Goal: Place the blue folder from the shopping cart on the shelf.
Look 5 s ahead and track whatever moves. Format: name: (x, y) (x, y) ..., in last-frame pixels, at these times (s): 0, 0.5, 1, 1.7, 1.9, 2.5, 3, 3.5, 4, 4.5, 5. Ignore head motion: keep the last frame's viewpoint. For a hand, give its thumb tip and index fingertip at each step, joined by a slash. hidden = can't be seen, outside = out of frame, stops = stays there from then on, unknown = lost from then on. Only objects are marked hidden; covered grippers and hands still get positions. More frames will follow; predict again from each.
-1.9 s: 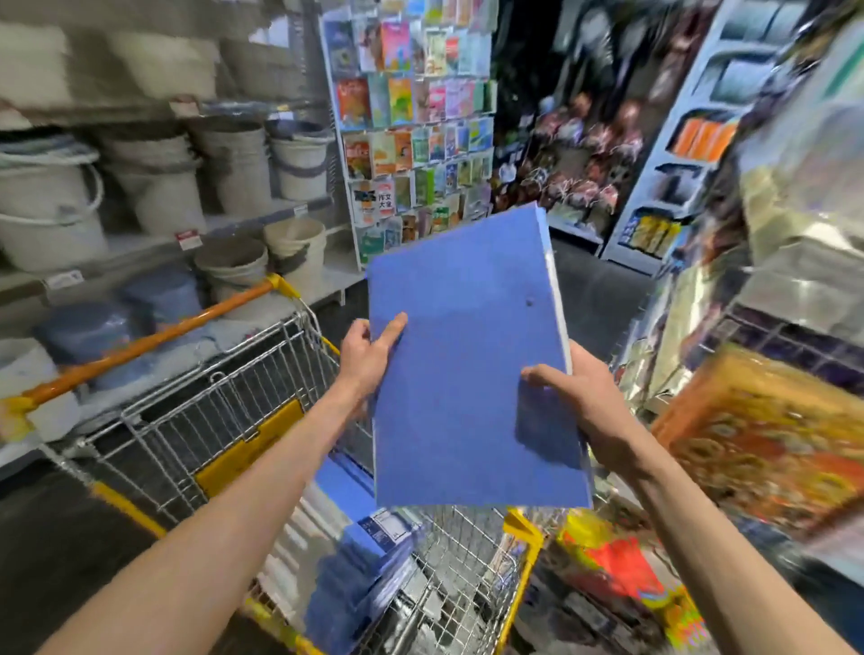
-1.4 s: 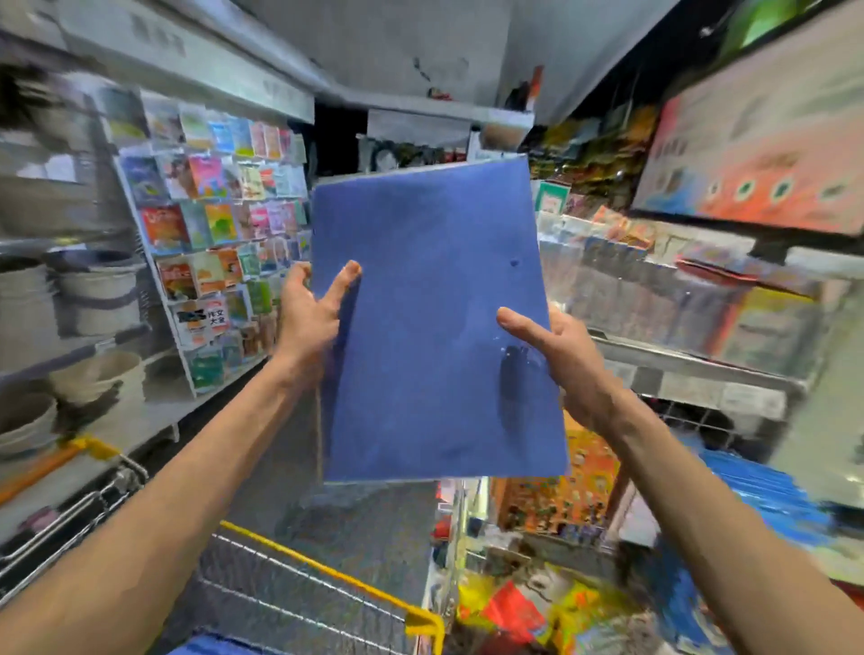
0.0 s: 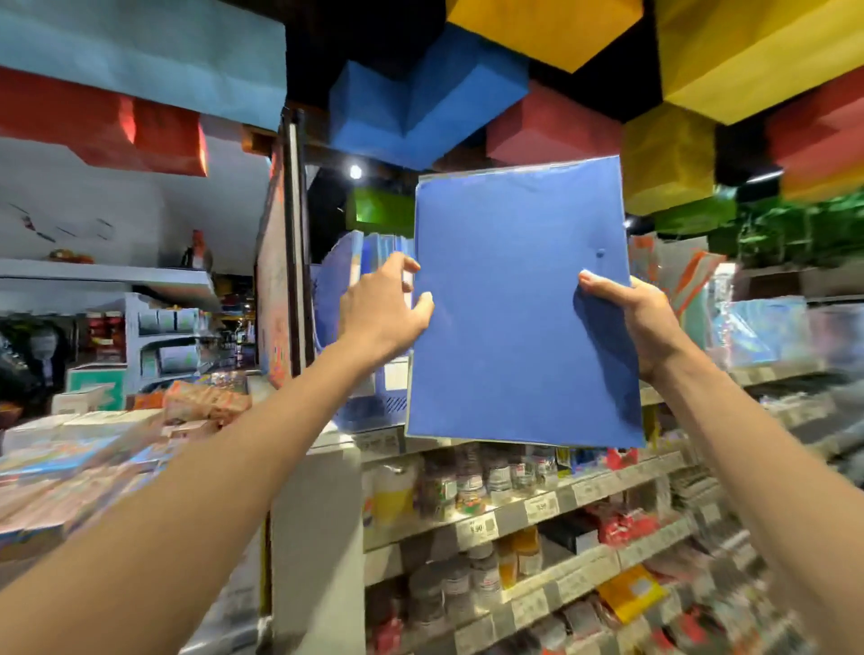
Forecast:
pair of blue folders: (520, 304) (599, 283) (598, 253) (532, 253) (519, 250) (498, 268) (495, 283) (496, 297) (501, 301) (501, 300) (514, 297)
left hand: (426, 291)/(416, 268) (472, 290)/(471, 273) (508, 293)/(509, 270) (475, 287)/(470, 275) (470, 287)/(464, 274) (476, 288)/(470, 267) (478, 286)/(470, 267) (474, 282)/(476, 247) (474, 283)/(475, 250) (476, 297)/(475, 260) (455, 317)/(454, 313)
right hand: (578, 275)/(571, 273) (639, 259)/(656, 276) (617, 237)/(631, 243) (542, 241)/(548, 240) (526, 238)/(536, 236) (501, 257)/(511, 254) (490, 271)/(495, 277) (480, 312)/(482, 302) (498, 303)/(483, 294) (494, 307)/(488, 302) (492, 321)/(489, 314)

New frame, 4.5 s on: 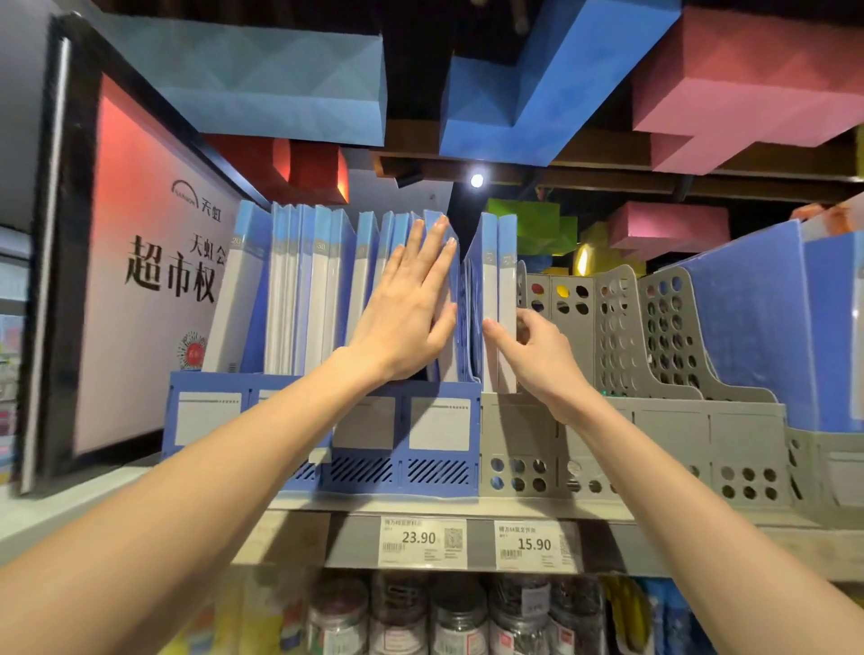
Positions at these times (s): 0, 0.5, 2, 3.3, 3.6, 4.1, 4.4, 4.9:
pair of blue folders: (497, 308) (445, 294) hidden hidden hidden hidden hidden hidden
left hand: (452, 301)/(450, 238) (294, 330)/(321, 323) outside unknown
right hand: (486, 320)/(492, 312) (400, 343)/(407, 329) outside unknown

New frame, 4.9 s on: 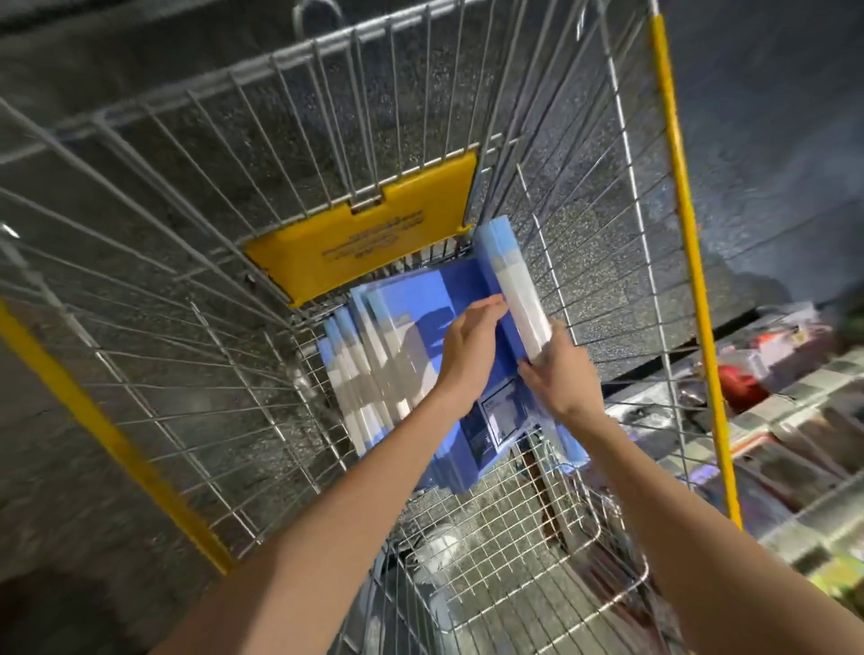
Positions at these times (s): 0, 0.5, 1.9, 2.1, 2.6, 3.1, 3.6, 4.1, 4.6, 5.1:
pair of blue folders: (524, 317) (529, 332) (590, 360) (624, 367) outside hidden hidden hidden hidden hidden
left hand: (499, 305)/(509, 298) (576, 295)/(539, 295) (585, 387)/(593, 353) (624, 373)/(572, 318) unknown
right hand: (521, 361)/(546, 340) (518, 392)/(533, 332) (652, 493)/(688, 442) outside unknown

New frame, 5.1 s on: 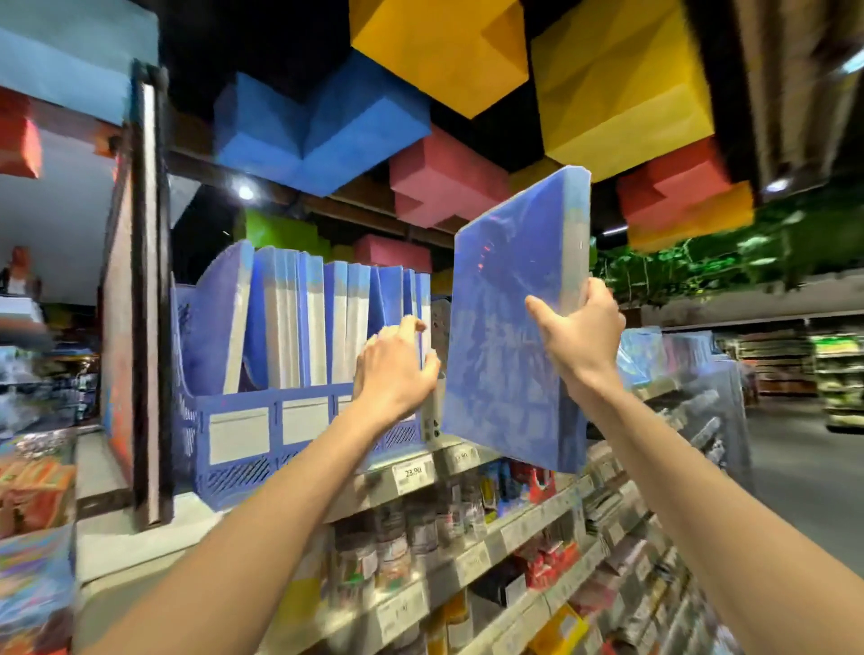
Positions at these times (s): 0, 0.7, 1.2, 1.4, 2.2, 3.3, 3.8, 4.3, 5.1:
pair of blue folders: (520, 324) (506, 277) (482, 275) (481, 263) (491, 242) (421, 309) (426, 319) (433, 331) (432, 329)
left hand: (430, 348)/(420, 324) (445, 343)/(453, 312) (428, 339)/(406, 323) (434, 338)/(415, 312) (431, 339)/(419, 294) (430, 351)/(425, 297) (432, 353)/(423, 295) (431, 353)/(425, 295) (415, 346)/(415, 316)
right hand: (532, 297)/(556, 297) (513, 260)/(533, 256) (492, 263)/(499, 262) (488, 254)/(498, 253) (504, 238)/(509, 236) (424, 285)/(417, 294) (427, 311)/(410, 305) (430, 332)/(413, 329) (439, 325)/(441, 312)

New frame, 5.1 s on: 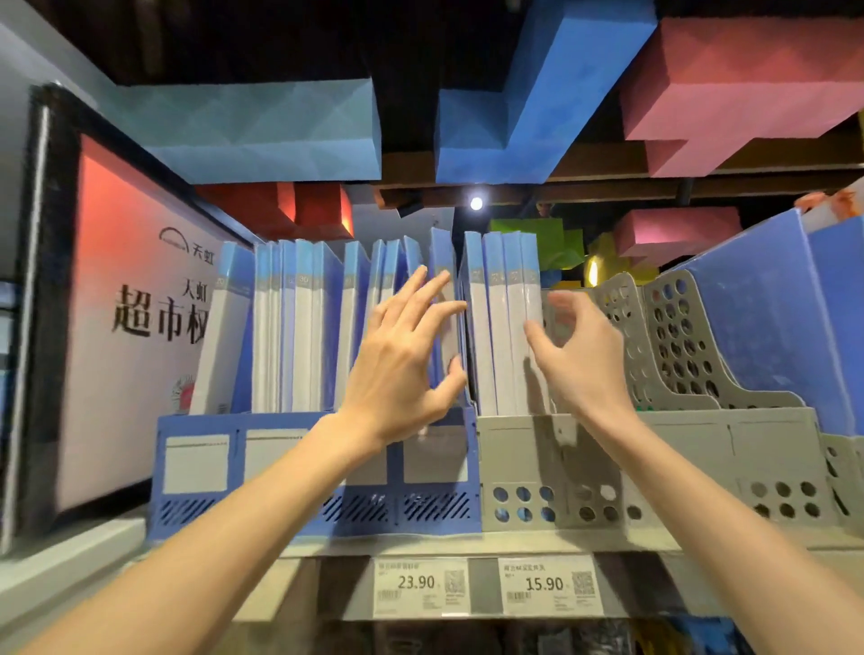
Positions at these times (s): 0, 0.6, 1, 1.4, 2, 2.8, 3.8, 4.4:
left hand: (458, 356)/(461, 304) (43, 434)/(70, 421) outside outside outside outside unknown
right hand: (526, 316)/(542, 292) (167, 392)/(166, 383) outside outside outside outside unknown

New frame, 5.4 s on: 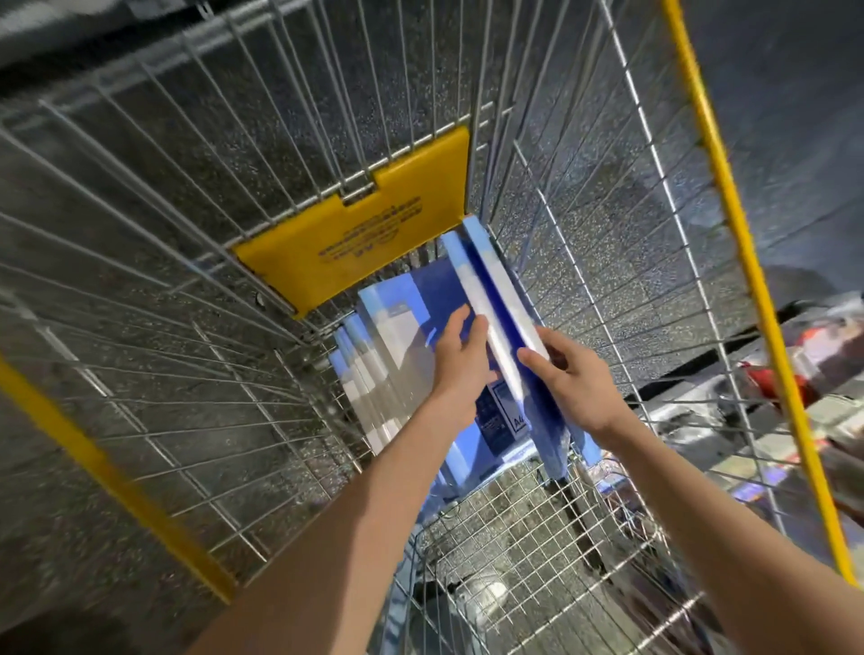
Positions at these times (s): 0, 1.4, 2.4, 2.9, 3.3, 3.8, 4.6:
pair of blue folders: (510, 338) (602, 345) outside hidden hidden hidden hidden
left hand: (482, 313)/(472, 302) (610, 456)/(612, 397) unknown
right hand: (522, 354)/(517, 337) (639, 511)/(614, 427) unknown

